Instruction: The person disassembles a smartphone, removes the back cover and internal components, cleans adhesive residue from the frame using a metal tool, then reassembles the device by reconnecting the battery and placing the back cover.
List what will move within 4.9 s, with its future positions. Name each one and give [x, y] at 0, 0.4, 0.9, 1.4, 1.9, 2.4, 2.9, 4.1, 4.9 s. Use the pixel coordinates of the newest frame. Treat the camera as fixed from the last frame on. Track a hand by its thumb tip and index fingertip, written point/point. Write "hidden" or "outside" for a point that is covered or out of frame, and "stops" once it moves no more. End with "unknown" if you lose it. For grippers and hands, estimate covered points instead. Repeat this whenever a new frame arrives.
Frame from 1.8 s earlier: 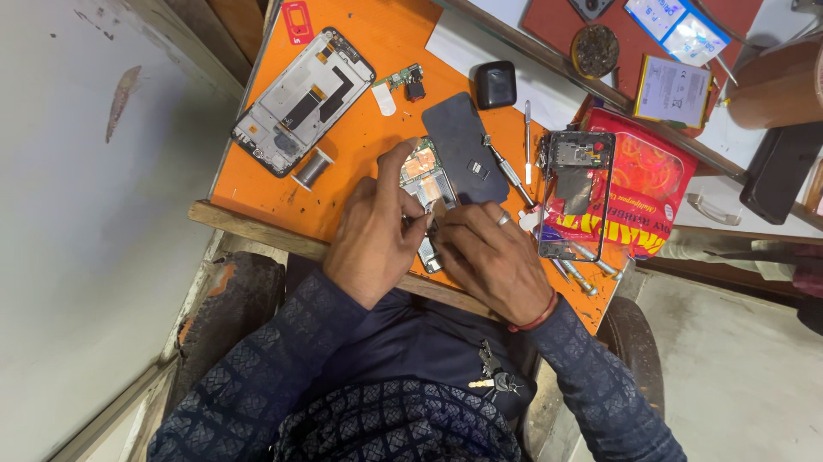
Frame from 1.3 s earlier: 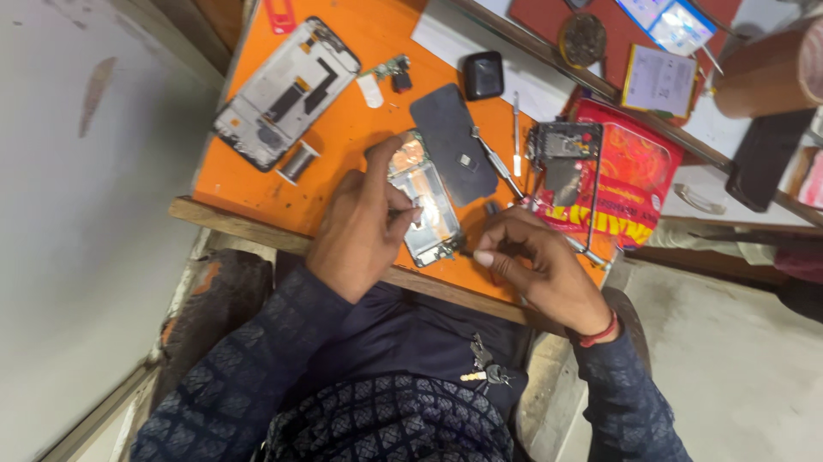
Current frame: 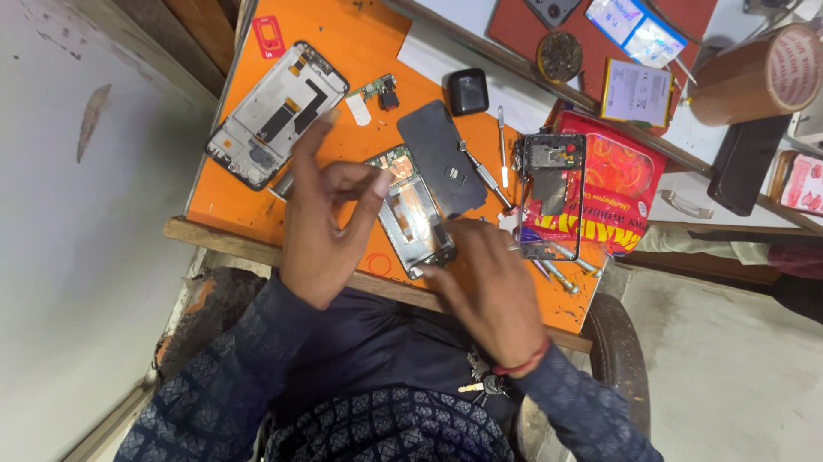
phone mid-frame chassis: [410, 212] [423, 204] [431, 186] [412, 190] [402, 198] [374, 186] [382, 185] [444, 226] [447, 229]
phone display panel with flex cable: hidden hidden [431, 186] [412, 190] [402, 198] [374, 186] [382, 185] [442, 229] [445, 232]
silver utility knife: [488, 230] [488, 230] [488, 230] [507, 248] [589, 229] [504, 205] hidden [527, 236] hidden
left hand: [383, 183]/[333, 120] [377, 181]/[342, 126] [357, 124]/[436, 115] [358, 127]/[424, 123] [357, 133]/[422, 133] [300, 137]/[363, 121] [296, 147]/[354, 120] [417, 165]/[463, 169] [421, 169]/[468, 182]
right hand: [427, 269]/[451, 224] [429, 265]/[449, 229] [518, 199]/[476, 209] [514, 274]/[529, 250] [555, 200]/[546, 179] [500, 220]/[516, 191] [478, 221]/[470, 203] [505, 213]/[502, 200] [506, 215]/[504, 198]

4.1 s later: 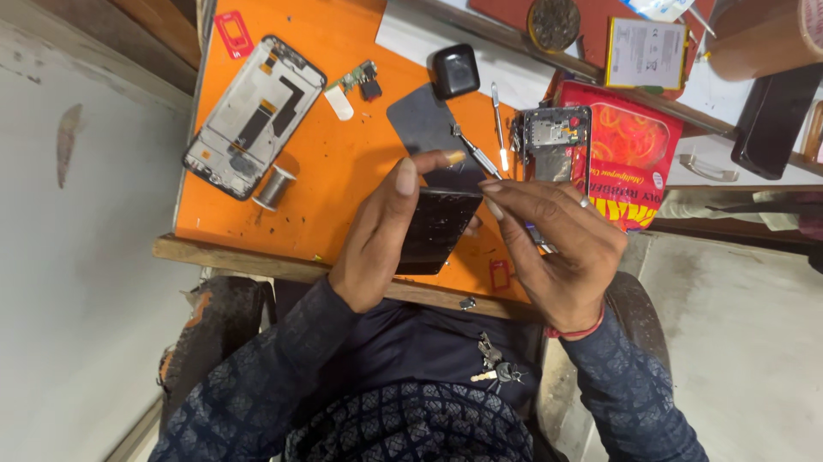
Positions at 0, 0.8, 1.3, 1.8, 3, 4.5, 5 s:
phone mid-frame chassis: [437, 227] [441, 230] [447, 237] [461, 238] [442, 220] [445, 232] [441, 234]
phone display panel with flex cable: [435, 231] [438, 234] [444, 242] [461, 242] [442, 223] [442, 236] [437, 240]
silver utility knife: [530, 231] hidden hidden hidden hidden [591, 292] hidden
left hand: [399, 167]/[456, 161] [404, 171]/[462, 175] [411, 199]/[468, 198] [433, 210]/[480, 202] [448, 241]/[408, 151] [450, 249]/[404, 135] [441, 249]/[399, 131]
right hand: [503, 209]/[498, 194] [505, 210]/[500, 193] [507, 227]/[500, 209] [526, 253]/[518, 241] [518, 254]/[516, 239] [508, 267]/[509, 257] [482, 268]/[482, 263]

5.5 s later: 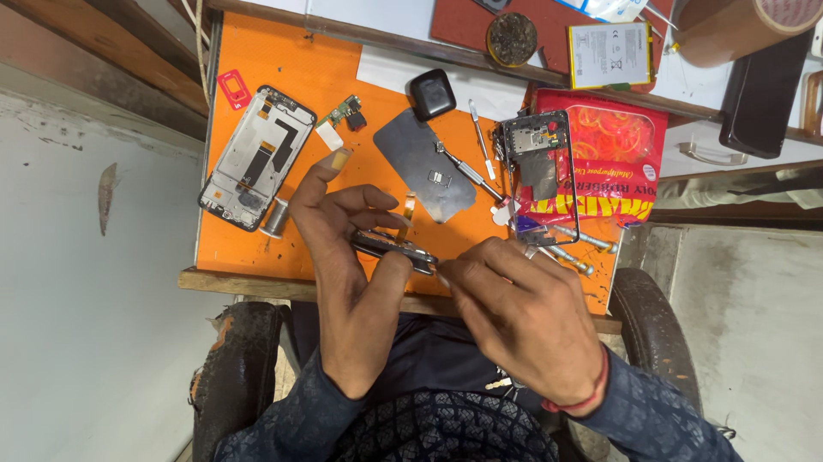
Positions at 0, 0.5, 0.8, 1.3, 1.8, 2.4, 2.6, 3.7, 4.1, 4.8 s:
phone mid-frame chassis: [395, 246] [394, 248] [396, 249] [398, 251] [394, 243] [402, 246] [406, 239] [469, 206] [480, 191] [497, 190]
phone display panel with flex cable: [391, 254] [389, 256] [389, 256] [389, 259] [384, 256] [387, 256] [387, 246] [351, 220] [339, 186] [295, 160]
left hand: [395, 263]/[340, 162] [395, 267]/[335, 166] [396, 265]/[342, 165] [400, 265]/[343, 167] [400, 252]/[333, 162] [402, 260]/[336, 165] [415, 259]/[341, 163] [407, 226]/[274, 132] [378, 199]/[332, 141] [307, 174]/[258, 123]
right hand: [460, 289]/[447, 271] [461, 303]/[449, 279] [455, 296]/[447, 274] [443, 278]/[441, 264] [447, 272]/[447, 261] [451, 271]/[448, 252] [469, 252]/[478, 225] [533, 173]/[531, 169] [555, 168]/[544, 170] [572, 165]/[566, 161]

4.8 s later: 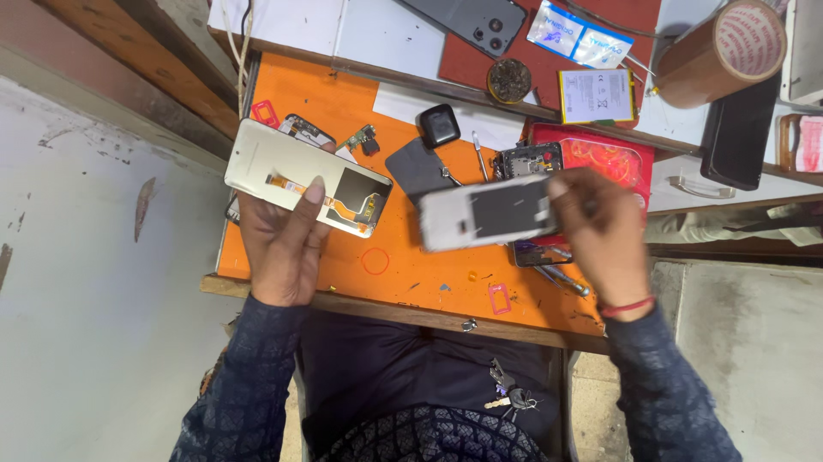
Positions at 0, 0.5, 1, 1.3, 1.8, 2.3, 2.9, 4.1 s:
phone mid-frame chassis: [490, 213] [396, 262] [396, 262] [396, 262] [398, 252] [436, 261] [438, 241] [433, 241]
phone display panel with flex cable: [309, 178] [376, 215] [420, 120] outside [463, 6] stops
silver utility knife: hidden hidden [493, 231] [476, 143] [564, 210] [489, 168] [453, 167] [453, 167]
metal tweezers: hidden hidden hidden hidden hidden hidden [570, 267] [518, 307]
left hand: [318, 190]/[280, 146] [368, 206]/[353, 167] [344, 198]/[326, 168] [329, 191]/[306, 156] [384, 234]/[372, 180] [434, 293]/[451, 214] [437, 274]/[438, 187] [487, 304]/[507, 272]
right hand: [556, 190]/[552, 187] [456, 249]/[448, 236] [458, 156]/[462, 172] [468, 31]/[460, 13] [538, 112]/[525, 104] [490, 136]/[495, 93] [591, 274]/[587, 267] [533, 326]/[530, 310]

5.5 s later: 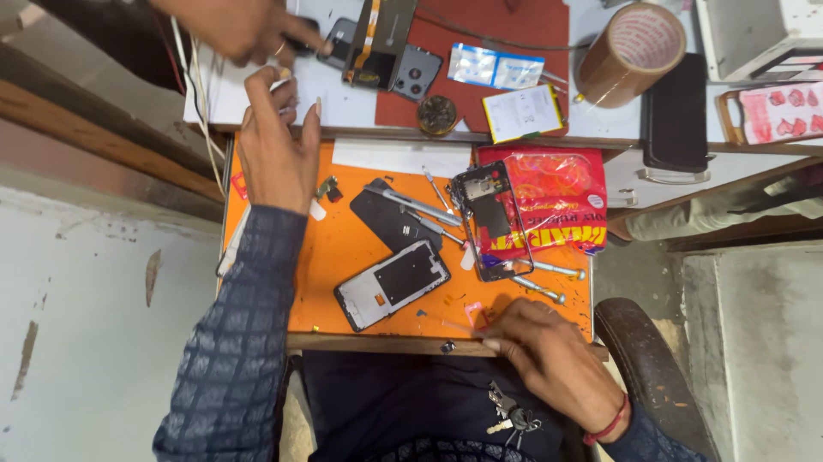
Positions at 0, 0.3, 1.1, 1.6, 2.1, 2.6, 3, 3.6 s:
phone mid-frame chassis: [391, 285] [391, 285] [375, 292] [375, 291] [378, 290] [375, 293] [377, 292] [379, 288]
metal tweezers: [465, 330] [532, 302] [388, 324] [372, 325] [374, 326] [402, 313] [426, 313] [453, 301]
left hand: [314, 108]/[279, 73] [368, 289]/[340, 226] [360, 336]/[317, 268] [344, 330]/[311, 266] [345, 331]/[313, 268] [343, 323]/[313, 266] [345, 323]/[320, 264] [352, 311]/[323, 261]
right hand: [495, 343]/[488, 330] [506, 308]/[512, 301] [378, 321]/[380, 309] [359, 325]/[356, 312] [361, 327]/[357, 315] [386, 310]/[384, 298] [416, 299]/[415, 288] [437, 284]/[444, 277]

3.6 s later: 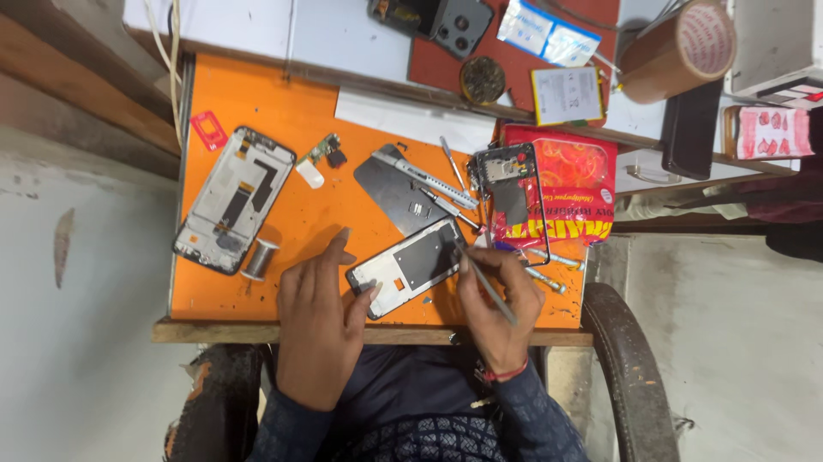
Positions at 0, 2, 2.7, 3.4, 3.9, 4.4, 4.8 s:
phone mid-frame chassis: [406, 267] [436, 234] [424, 251] [384, 261] stops
metal tweezers: [487, 285] [504, 293] [504, 293] [480, 255] [474, 274] [461, 270] [458, 272]
left hand: [373, 291]/[343, 232] [433, 196]/[456, 156] [430, 213]/[432, 153] [391, 297]/[366, 218] stops

